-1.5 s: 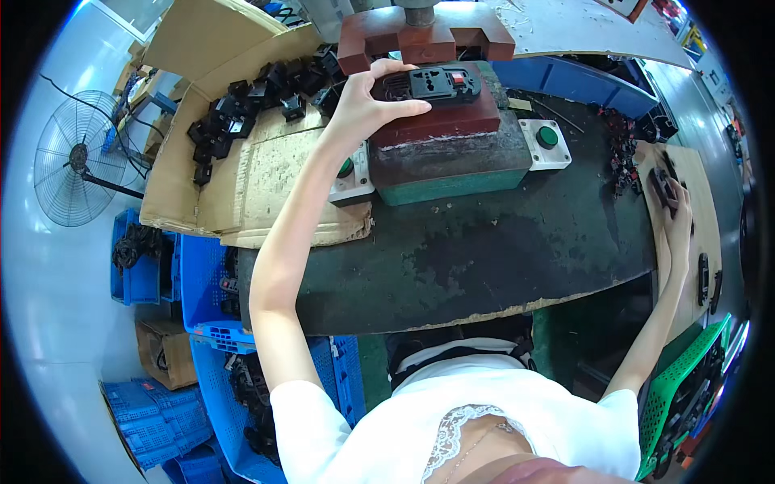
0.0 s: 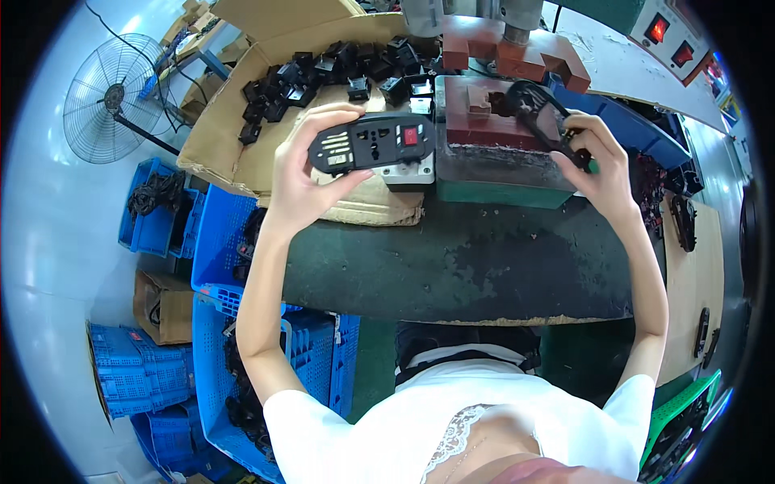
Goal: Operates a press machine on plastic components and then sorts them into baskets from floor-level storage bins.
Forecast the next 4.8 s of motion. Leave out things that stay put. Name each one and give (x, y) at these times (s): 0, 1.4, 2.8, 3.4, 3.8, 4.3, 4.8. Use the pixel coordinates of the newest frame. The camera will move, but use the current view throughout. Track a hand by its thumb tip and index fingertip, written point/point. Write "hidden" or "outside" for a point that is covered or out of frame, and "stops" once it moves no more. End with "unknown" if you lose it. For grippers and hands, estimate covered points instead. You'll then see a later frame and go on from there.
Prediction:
black oval socket panel: (545, 121) (500, 99) stops
small red rocker switch: hidden hidden (613, 106) (539, 90) (531, 95) stops
left hand: (370, 172)/(358, 116) (346, 98)/(364, 72) (496, 103)/(483, 66) (504, 105)/(499, 79) (500, 108)/(501, 83) (431, 140)/(437, 116) (403, 165)/(403, 159)
right hand: (559, 158)/(580, 153) (659, 167)/(657, 163) (621, 114)/(616, 94) (544, 99)/(539, 81) (535, 104)/(529, 89) (536, 104)/(533, 93) (605, 172)/(606, 161)

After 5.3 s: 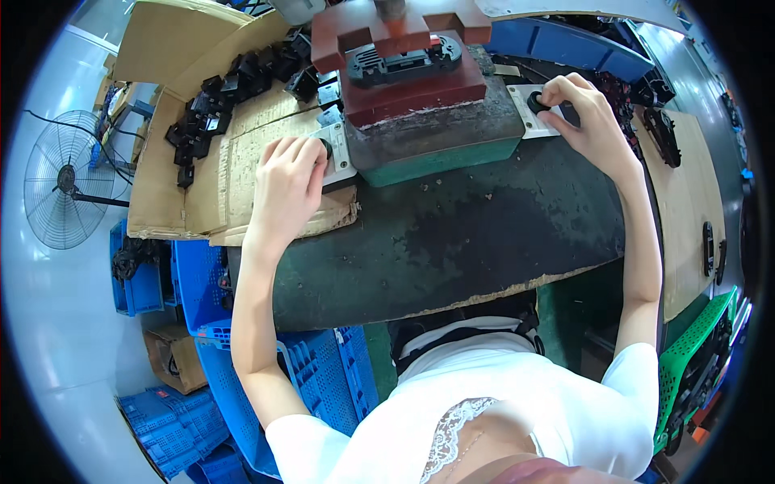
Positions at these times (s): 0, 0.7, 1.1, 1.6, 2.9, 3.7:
black oval socket panel: (403, 60) (403, 60) (405, 55) (406, 102) (235, 216) hidden
black oval socket panel: hidden (660, 137) (664, 149) (673, 178) (425, 63) (400, 59)
black square socket insert: (406, 58) (406, 58) (405, 54) (400, 101) (230, 218) hidden
small red rocker switch: (435, 47) (435, 47) (441, 48) (439, 88) (252, 197) hidden
left hand: (319, 160)/(318, 161) (393, 90)/(363, 39) (413, 89)/(386, 39) (399, 127)/(380, 74) (246, 233)/(209, 203) (191, 213)/(177, 204)
right hand: (548, 114)/(550, 98) (680, 156)/(681, 160) (673, 150)/(668, 140) (684, 171)/(682, 164) (420, 54)/(410, 42) (415, 69)/(387, 37)

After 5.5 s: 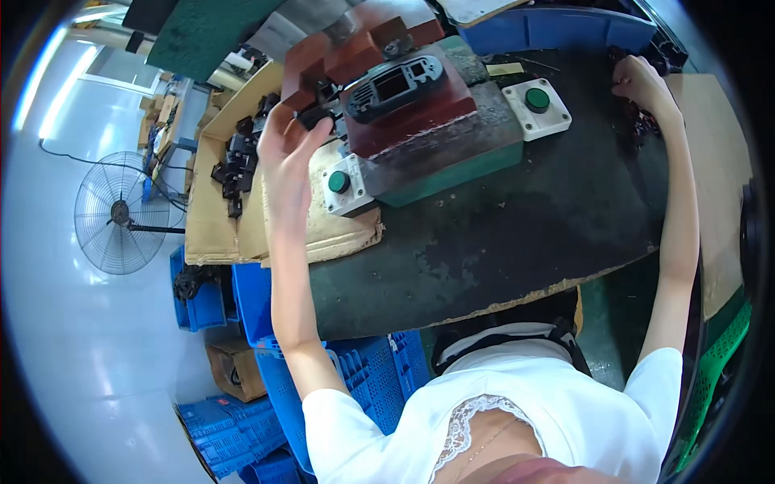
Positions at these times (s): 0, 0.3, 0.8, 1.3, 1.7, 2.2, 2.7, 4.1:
black square socket insert: (314, 117) (349, 94) (378, 79) (387, 78) stops
small red rocker switch: hidden hidden hidden (587, 32) (577, 40) (479, 52) (415, 61) (413, 67)
left hand: (327, 123)/(307, 93) (360, 101)/(341, 75) (391, 92)/(375, 65) (389, 96)/(388, 67) (387, 93)/(387, 66) (389, 100)/(386, 73) (339, 182)/(334, 173) (351, 184)/(338, 156)
right hand: (621, 91)/(620, 78) (622, 86)/(619, 72) (603, 48)/(598, 38) (589, 42)/(587, 24) (578, 49)/(571, 31) (492, 67)/(477, 44) (431, 62)/(418, 52) (553, 105)/(549, 93)

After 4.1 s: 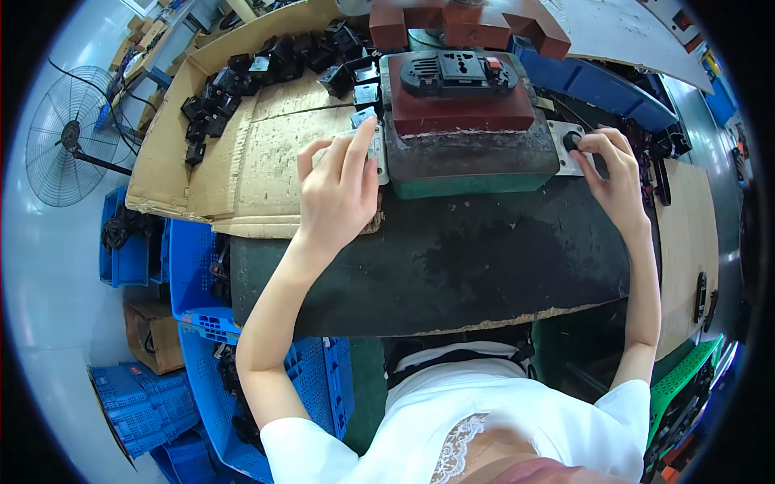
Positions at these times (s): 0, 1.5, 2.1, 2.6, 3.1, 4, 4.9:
black oval socket panel: (458, 74) (458, 74) (446, 91) (255, 192) (218, 260) hidden hidden
black oval socket panel: (661, 179) (661, 179) (660, 180) hidden hidden (462, 73) (458, 74)
black square socket insert: (460, 67) (460, 67) (441, 89) (253, 191) (216, 260) hidden hidden
small red rocker switch: (493, 64) (493, 64) (483, 90) (264, 162) (219, 243) hidden hidden
left hand: (366, 160)/(372, 123) (421, 83)/(396, 64) (442, 123)/(429, 58) (274, 214)/(233, 178) (242, 268)/(200, 252) (249, 151)/(245, 151) (311, 92)/(302, 59)
right hand: (583, 153)/(586, 143) (676, 199)/(683, 195) (654, 153)/(659, 126) (659, 166)/(651, 134) (670, 160)/(663, 132) (481, 84)/(471, 43) (652, 120)/(650, 104)

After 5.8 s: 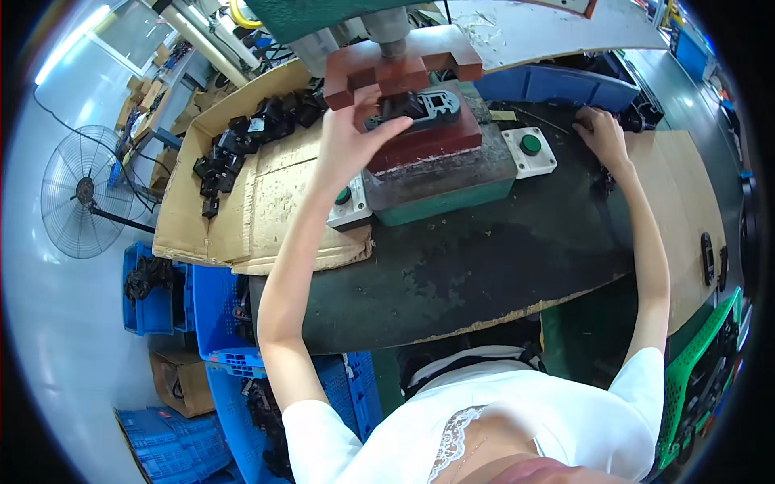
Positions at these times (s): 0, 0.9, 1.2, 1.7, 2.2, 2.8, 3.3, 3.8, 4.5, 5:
black square socket insert: (397, 106) (413, 105) stops
left hand: (407, 123)/(390, 93) (371, 140)/(367, 120) (343, 200)/(342, 192) (352, 213)/(358, 204) (370, 216)/(375, 201) (367, 228)/(367, 232) (358, 220)/(345, 224) (361, 213)/(339, 216) (362, 219)/(338, 218) (374, 133)/(356, 96)
right hand: (580, 124)/(582, 117) (460, 96)/(449, 76) (450, 101)/(449, 90) (454, 102)/(448, 91) (546, 152)/(543, 145) (546, 150)/(548, 139) (539, 152)/(543, 137) (539, 153)/(542, 137) (540, 154)/(544, 137) (701, 222)/(710, 201)

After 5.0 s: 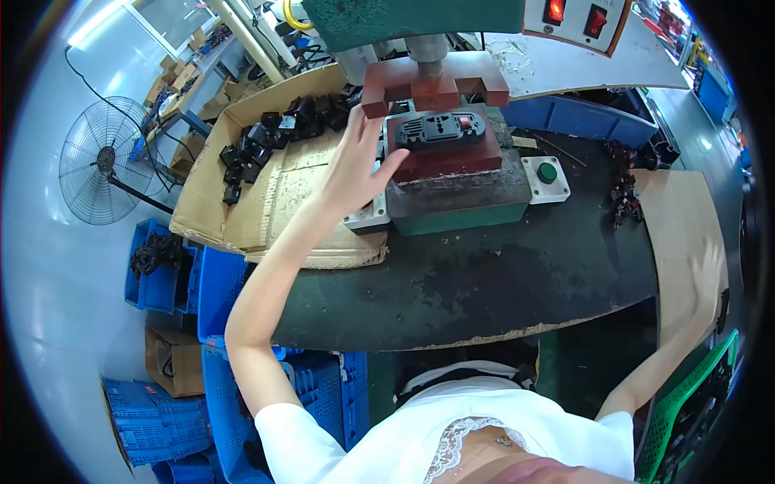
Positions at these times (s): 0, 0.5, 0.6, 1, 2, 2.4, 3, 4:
black oval socket panel: (440, 129) (417, 135) (425, 173) (312, 257) (229, 280) hidden hidden hidden
black oval socket panel: (700, 288) (700, 288) (705, 284) (707, 257) (434, 129) stops
black square socket insert: (440, 126) (421, 134) (431, 174) (311, 259) (228, 279) hidden hidden hidden
black square socket insert: hidden hidden hidden hidden hidden hidden (348, 164) (368, 122)
small red rocker switch: (465, 121) (442, 126) (451, 169) (335, 248) (238, 264) hidden hidden hidden
left hand: (398, 146)/(385, 110) (426, 162)/(398, 121) (421, 194)/(413, 148) (311, 269)/(285, 236) (243, 287)/(208, 270) (311, 188)/(312, 177) (352, 169)/(351, 159) (368, 129)/(368, 108)
right hand: (700, 257)/(710, 236) (688, 286)/(699, 271) (694, 286)/(707, 277) (696, 254)/(708, 249) (494, 135)/(473, 98) (625, 157)/(619, 148) (694, 224)/(693, 221) (633, 203)/(630, 191)

